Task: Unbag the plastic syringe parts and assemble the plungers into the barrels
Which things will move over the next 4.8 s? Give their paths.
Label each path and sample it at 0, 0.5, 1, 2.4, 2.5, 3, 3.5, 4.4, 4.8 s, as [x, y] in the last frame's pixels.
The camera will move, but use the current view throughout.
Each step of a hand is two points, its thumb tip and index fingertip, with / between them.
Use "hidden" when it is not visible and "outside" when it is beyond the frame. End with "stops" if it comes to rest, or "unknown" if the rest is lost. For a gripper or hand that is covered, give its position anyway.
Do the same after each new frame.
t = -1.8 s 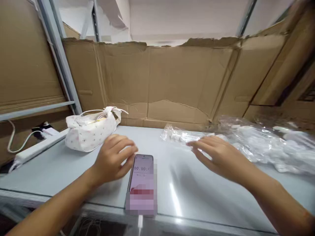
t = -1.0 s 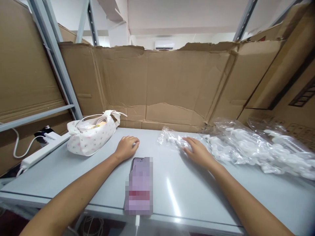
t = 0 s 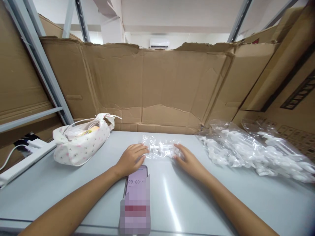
clear plastic bag: [159, 148] [154, 149] [154, 149] [167, 137] [167, 137] [180, 137] [191, 137] [174, 142] [172, 142]
clear syringe barrel: [164, 150] [155, 148] [157, 148] [152, 142] [151, 141] [147, 137] stops
white plunger with cap: hidden [144, 148] [146, 148] [140, 140] [137, 140] [134, 138] [135, 139] [132, 141] [132, 141]
bunch of small white nozzles: [157, 152] [162, 155] [163, 155] [173, 143] [173, 143] [181, 142] [189, 142] [177, 150] [175, 151]
left hand: [144, 157]/[150, 154] [133, 145]/[133, 146] [131, 136]/[130, 135] [133, 141]/[136, 139] [128, 140]/[130, 140] [127, 139]/[126, 137] [127, 140]/[126, 132] [147, 142]/[148, 142] [146, 135]/[146, 145]
right hand: [176, 155]/[174, 145] [173, 161]/[168, 152] [176, 154]/[174, 146] [190, 132]/[189, 133] [191, 132]/[190, 133] [205, 129]/[201, 130] [216, 131]/[212, 130] [201, 130]/[197, 131] [197, 131]/[194, 133]

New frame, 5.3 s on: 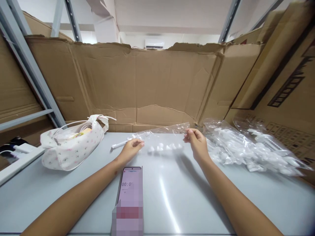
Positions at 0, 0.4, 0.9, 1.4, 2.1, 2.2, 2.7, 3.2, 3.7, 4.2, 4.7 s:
clear plastic bag: [164, 140] [158, 135] [154, 124] [166, 133] [176, 128] [178, 125] [184, 124] [171, 128] [156, 170] [158, 172] [157, 178]
bunch of small white nozzles: [165, 147] [159, 144] [147, 142] [145, 150] [150, 153] [151, 153] [149, 155] stops
left hand: [145, 143]/[143, 143] [135, 136]/[135, 140] [134, 139]/[134, 142] [146, 155]/[147, 146] [147, 159]/[151, 152] [147, 159]/[151, 152] [148, 159]/[152, 155] [144, 146]/[146, 142] [146, 151]/[147, 137] [147, 157]/[138, 132] [149, 162]/[140, 131]
right hand: [189, 129]/[186, 131] [183, 130]/[180, 130] [167, 145]/[164, 137] [166, 142]/[167, 146] [177, 135]/[182, 139] [179, 134]/[184, 138] [183, 132]/[188, 136] [180, 134]/[184, 130] [162, 156]/[158, 136] [159, 154]/[156, 136] [162, 151]/[159, 134]

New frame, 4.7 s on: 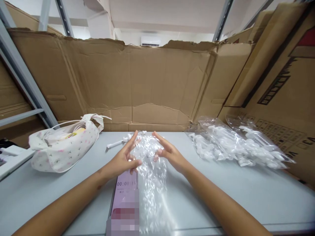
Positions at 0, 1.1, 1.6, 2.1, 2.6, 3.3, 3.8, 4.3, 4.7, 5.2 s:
clear plastic bag: [152, 177] [146, 157] [135, 144] [142, 147] [150, 167] [155, 188] [167, 176] [160, 177] stops
clear syringe barrel: [135, 136] [135, 136] [135, 136] [135, 136] [135, 136] [135, 136] [136, 136] [137, 133] [156, 138] [162, 137]
white plunger with cap: [117, 143] [117, 143] [117, 143] [117, 143] [117, 143] [117, 143] [120, 142] [123, 141] [136, 150] [185, 131]
white syringe nozzle tip: [144, 133] [144, 133] [144, 133] [144, 133] [144, 133] [144, 133] [144, 133] [144, 129] [167, 132] [156, 138]
left hand: [144, 162]/[135, 131] [139, 160]/[141, 151] [139, 163]/[133, 139] [138, 168]/[139, 148] [139, 182]/[148, 167] [140, 165]/[143, 162] [115, 147]/[116, 144] [116, 144]/[117, 146] [131, 154]/[133, 157] [136, 162]/[139, 150]
right hand: [157, 150]/[154, 133] [155, 149]/[149, 142] [149, 160]/[147, 140] [156, 150]/[154, 132] [167, 138]/[165, 131] [166, 154]/[166, 156] [181, 155]/[180, 157] [175, 152]/[174, 151] [158, 151]/[151, 140] [165, 145]/[169, 131]

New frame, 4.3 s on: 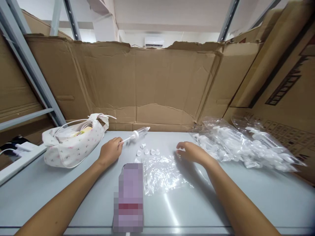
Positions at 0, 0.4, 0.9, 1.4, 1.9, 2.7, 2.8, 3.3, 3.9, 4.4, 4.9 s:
clear syringe barrel: [142, 132] [160, 137] [167, 136] [148, 154] [150, 155] [150, 155] [149, 157] [150, 153] stops
white plunger with cap: [128, 139] [142, 147] [190, 129] [177, 146] [180, 147] [180, 149] [182, 153] [179, 147] [177, 149] [175, 148] [178, 151]
white syringe nozzle tip: [148, 128] [172, 131] [160, 137] [134, 157] [136, 158] [136, 156] [136, 157] [136, 154] stops
left hand: [122, 142]/[122, 145] [137, 152]/[138, 155] [141, 160]/[144, 148] [143, 162]/[142, 148] [145, 164]/[143, 150] [137, 155]/[133, 166] [136, 150]/[131, 165] [137, 156]/[138, 153] [136, 153]/[138, 148] [135, 157]/[138, 153] [133, 149]/[136, 156]
right hand: [179, 151]/[178, 151] [162, 149]/[156, 139] [170, 143]/[174, 130] [161, 147]/[160, 151] [161, 150]/[161, 149] [163, 155]/[161, 150] [161, 161]/[160, 150] [164, 150]/[161, 146] [161, 155]/[159, 147] [165, 150]/[160, 147] [160, 159]/[158, 148]

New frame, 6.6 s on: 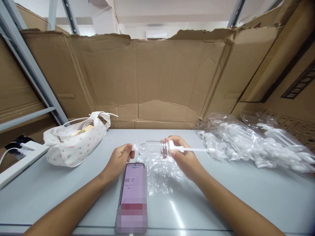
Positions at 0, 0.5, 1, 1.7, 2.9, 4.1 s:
clear syringe barrel: [155, 148] [158, 145] [158, 145] [150, 152] [132, 125] [135, 126]
white plunger with cap: [190, 149] [192, 146] [192, 145] [183, 150] [180, 118] [159, 125]
left hand: [131, 143]/[132, 158] [134, 152]/[138, 150] [142, 154]/[140, 162] [147, 160]/[147, 146] [129, 123]/[126, 123] [138, 146]/[142, 136]
right hand: [168, 150]/[166, 142] [171, 145]/[169, 138] [170, 145]/[169, 138] [166, 147]/[161, 147] [173, 116]/[169, 120] [228, 131]/[242, 132]

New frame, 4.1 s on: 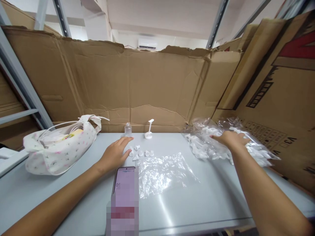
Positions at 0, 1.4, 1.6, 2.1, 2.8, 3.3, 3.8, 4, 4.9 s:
clear plastic bag with nozzles: [221, 137] [144, 159] [151, 153] [152, 147] [168, 130] [160, 142] [154, 151] [151, 138] [156, 136]
clear syringe with white plunger: hidden [145, 161] [148, 151] [143, 148] [124, 141] [134, 141] stops
left hand: [130, 149]/[134, 139] [136, 163]/[139, 147] [133, 157]/[134, 141] [130, 153]/[131, 140] [113, 145]/[118, 143] [127, 144]/[129, 140] [122, 140]/[128, 139] [119, 138]/[122, 133] [133, 154]/[128, 137]
right hand: [210, 134]/[220, 135] [153, 166]/[151, 152] [159, 159]/[161, 138] [170, 142]/[168, 141] [191, 130]/[191, 130] [180, 135]/[179, 134] [174, 145]/[168, 132] [168, 151]/[162, 142] [178, 138]/[175, 133]

